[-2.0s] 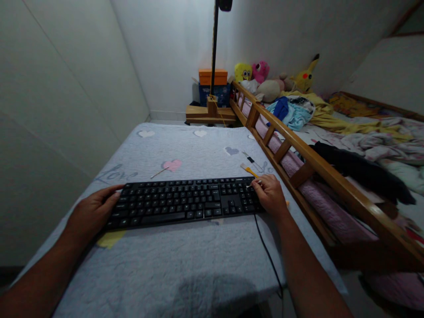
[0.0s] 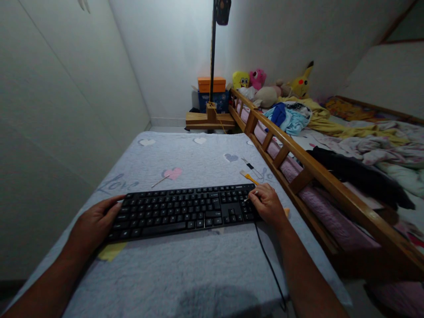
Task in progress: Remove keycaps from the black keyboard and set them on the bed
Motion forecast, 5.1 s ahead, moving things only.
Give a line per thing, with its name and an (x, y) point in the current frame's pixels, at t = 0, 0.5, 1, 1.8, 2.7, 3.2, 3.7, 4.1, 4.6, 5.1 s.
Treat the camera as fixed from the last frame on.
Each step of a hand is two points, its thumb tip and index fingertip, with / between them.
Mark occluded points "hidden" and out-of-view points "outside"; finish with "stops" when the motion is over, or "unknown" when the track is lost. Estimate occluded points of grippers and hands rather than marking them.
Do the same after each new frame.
cotton swab: (251, 195) (255, 194) (251, 195) (252, 191) (257, 191) (257, 191) (257, 191) (260, 191) stops
right hand: (250, 194)/(251, 201) (255, 193)/(255, 199) (250, 194)/(250, 200) (252, 190)/(250, 195) (255, 190)/(254, 197) (257, 190)/(256, 195) (256, 189)/(255, 195) (260, 189)/(259, 195) (261, 191)/(262, 199) (261, 190)/(260, 196)

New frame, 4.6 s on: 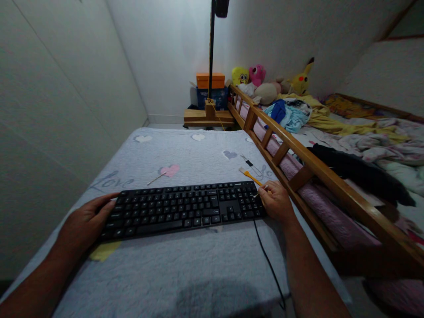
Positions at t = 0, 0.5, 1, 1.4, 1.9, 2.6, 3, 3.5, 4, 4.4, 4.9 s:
right hand: (260, 188)/(262, 197) (260, 187)/(259, 194) (260, 189)/(262, 197) (257, 190)/(256, 197) (260, 189)/(260, 196) (255, 190)/(255, 197) (255, 189)/(254, 196) (254, 188)/(253, 193) (255, 189)/(255, 195) (255, 188)/(253, 193) (259, 187)/(258, 193)

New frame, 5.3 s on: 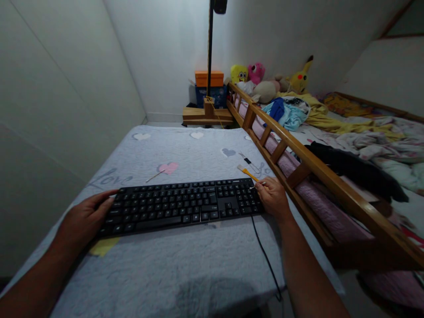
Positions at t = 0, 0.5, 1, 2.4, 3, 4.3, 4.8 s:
cotton swab: (257, 185) (259, 191) (259, 188) (262, 186) (262, 186) (261, 192) (263, 193)
right hand: (258, 183)/(256, 190) (260, 188)/(261, 195) (259, 186)/(260, 194) (263, 183)/(261, 190) (262, 183)/(260, 190) (259, 189)/(262, 198) (262, 188)/(265, 196)

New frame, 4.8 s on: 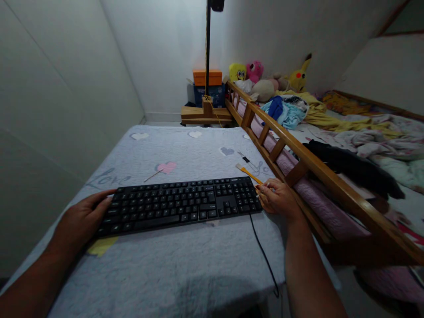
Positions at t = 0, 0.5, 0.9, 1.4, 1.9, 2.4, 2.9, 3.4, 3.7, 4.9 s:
cotton swab: (261, 191) (259, 191) (262, 192) (260, 192) (262, 192) (261, 191) (259, 190) (256, 184) (256, 184) (261, 183)
right hand: (260, 186)/(263, 194) (257, 188)/(260, 196) (260, 186)/(264, 194) (259, 189)/(260, 195) (260, 187)/(262, 194) (260, 188)/(261, 195) (258, 189)/(257, 195) (257, 184)/(255, 189) (256, 183)/(254, 187) (260, 180)/(257, 184)

